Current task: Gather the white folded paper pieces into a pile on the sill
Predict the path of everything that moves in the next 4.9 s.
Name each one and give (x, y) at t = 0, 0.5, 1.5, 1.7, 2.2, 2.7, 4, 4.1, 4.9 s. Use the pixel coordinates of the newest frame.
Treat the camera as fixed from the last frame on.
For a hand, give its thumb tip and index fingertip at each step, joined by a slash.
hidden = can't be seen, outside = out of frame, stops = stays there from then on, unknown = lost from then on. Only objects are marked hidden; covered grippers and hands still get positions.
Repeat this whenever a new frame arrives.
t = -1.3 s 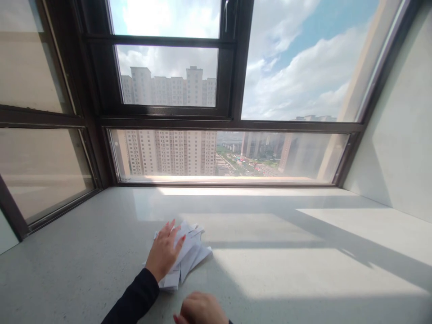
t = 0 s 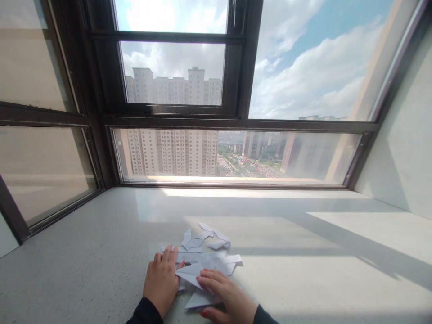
white folded paper pieces: (201, 263) (206, 260) (210, 258) (204, 260) (201, 266) (203, 261) (201, 276) (200, 277) (200, 281)
left hand: (173, 268)/(178, 251) (192, 278)/(200, 257) (189, 279)/(200, 255) (170, 266)/(185, 249) (192, 273)/(196, 248) (183, 267)/(182, 246) (191, 269)/(190, 250) stops
right hand: (204, 316)/(196, 281) (229, 259)/(224, 253) (217, 284)/(217, 248) (224, 270)/(228, 241) (227, 281)/(218, 247) (219, 270)/(220, 253) (218, 267)/(217, 251) (219, 253)/(220, 238) (208, 233)/(207, 229)

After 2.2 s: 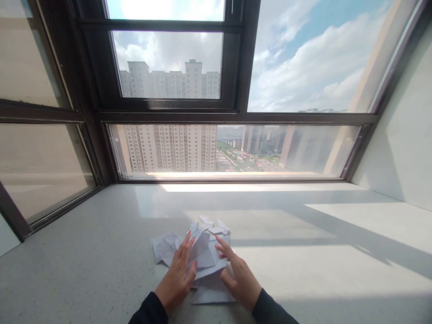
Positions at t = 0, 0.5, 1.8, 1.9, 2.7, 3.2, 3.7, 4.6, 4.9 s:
white folded paper pieces: (201, 257) (203, 253) (202, 267) (201, 267) (201, 272) (204, 267) (208, 260) (191, 259) (162, 250)
left hand: (193, 264)/(197, 240) (184, 259)/(182, 239) (192, 261)/(190, 242) (193, 259)/(191, 241) (195, 259)/(192, 239) outside/(224, 267) (194, 269)/(186, 237) (231, 270)/(226, 245) (194, 257)/(194, 238)
right hand: (226, 271)/(217, 239) (219, 261)/(219, 244) (218, 258)/(216, 243) (219, 244)/(220, 231) (208, 226)/(207, 222) (223, 259)/(224, 241) (227, 256)/(230, 240) (237, 242)/(233, 232) (234, 243)/(231, 233)

